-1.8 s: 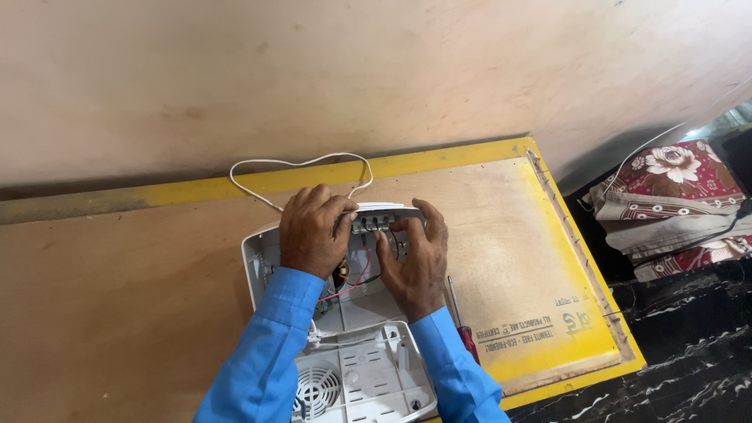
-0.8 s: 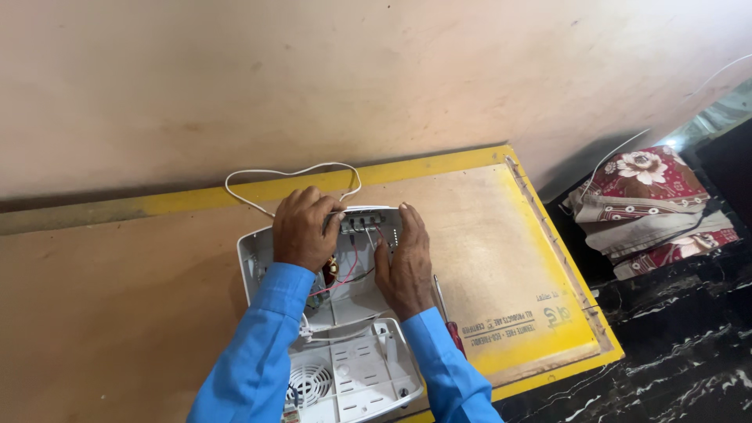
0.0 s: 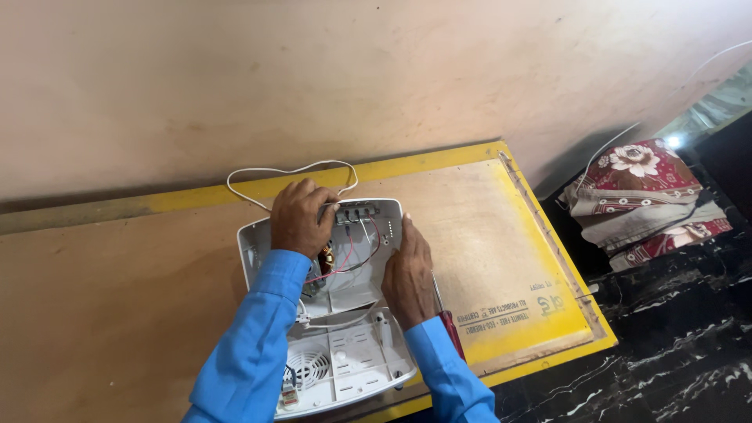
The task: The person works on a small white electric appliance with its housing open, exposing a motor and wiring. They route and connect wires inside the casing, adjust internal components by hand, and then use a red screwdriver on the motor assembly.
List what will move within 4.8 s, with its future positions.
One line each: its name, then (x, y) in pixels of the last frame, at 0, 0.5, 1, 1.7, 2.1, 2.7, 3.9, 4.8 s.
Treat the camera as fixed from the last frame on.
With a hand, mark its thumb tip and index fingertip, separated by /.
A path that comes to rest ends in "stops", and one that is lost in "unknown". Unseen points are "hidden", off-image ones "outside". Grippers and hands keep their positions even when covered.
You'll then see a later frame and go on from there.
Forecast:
red-handled screwdriver: (445, 314) (445, 314) (445, 314) (445, 314) (445, 314) (445, 314) (452, 296) (420, 322)
left hand: (337, 207)/(332, 203) (328, 214)/(328, 196) (276, 266)/(272, 243) (214, 315)/(234, 303) (228, 328)/(243, 321) (262, 338)/(256, 319) (268, 336)/(262, 320) (264, 339)/(258, 324)
right hand: (397, 254)/(409, 217) (397, 273)/(424, 244) (398, 267)/(425, 242) (400, 268)/(401, 261) (404, 267)/(405, 254) (407, 264)/(406, 249) (448, 304)/(458, 288) (432, 331)/(435, 304)

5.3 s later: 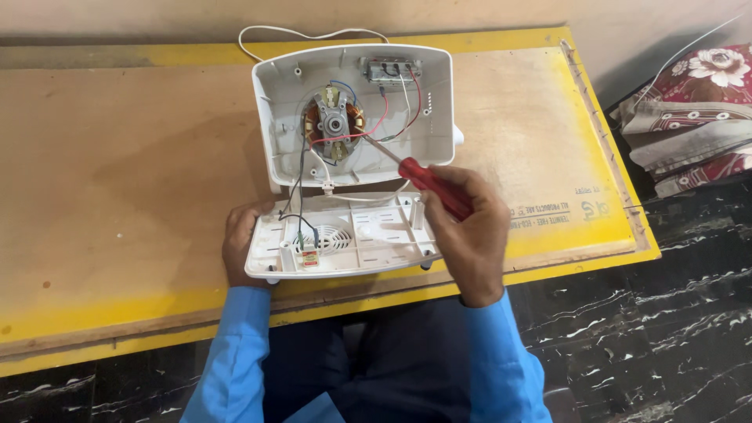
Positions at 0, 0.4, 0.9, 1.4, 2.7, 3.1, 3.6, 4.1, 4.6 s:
red-handled screwdriver: (414, 172) (413, 169) (402, 170) (397, 161) (404, 170) (407, 180) (398, 188) (399, 188) (400, 194)
right hand: (426, 195)/(434, 171) (427, 195)/(434, 169) (414, 195)/(421, 172) (410, 188)/(415, 163) (420, 195)/(428, 177) (427, 205)/(432, 191) (418, 213)/(423, 196) (418, 214)/(422, 195) (419, 222)/(423, 202)

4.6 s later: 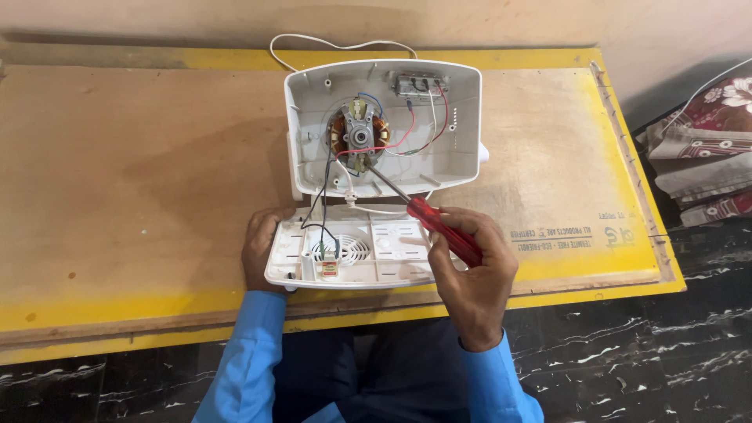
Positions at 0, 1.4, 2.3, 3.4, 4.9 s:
red-handled screwdriver: (422, 210) (421, 197) (428, 188) (433, 175) (432, 188)
right hand: (438, 238)/(443, 219) (443, 221)/(449, 204) (450, 210)/(469, 191) (450, 202)/(471, 185) (448, 212)/(463, 197)

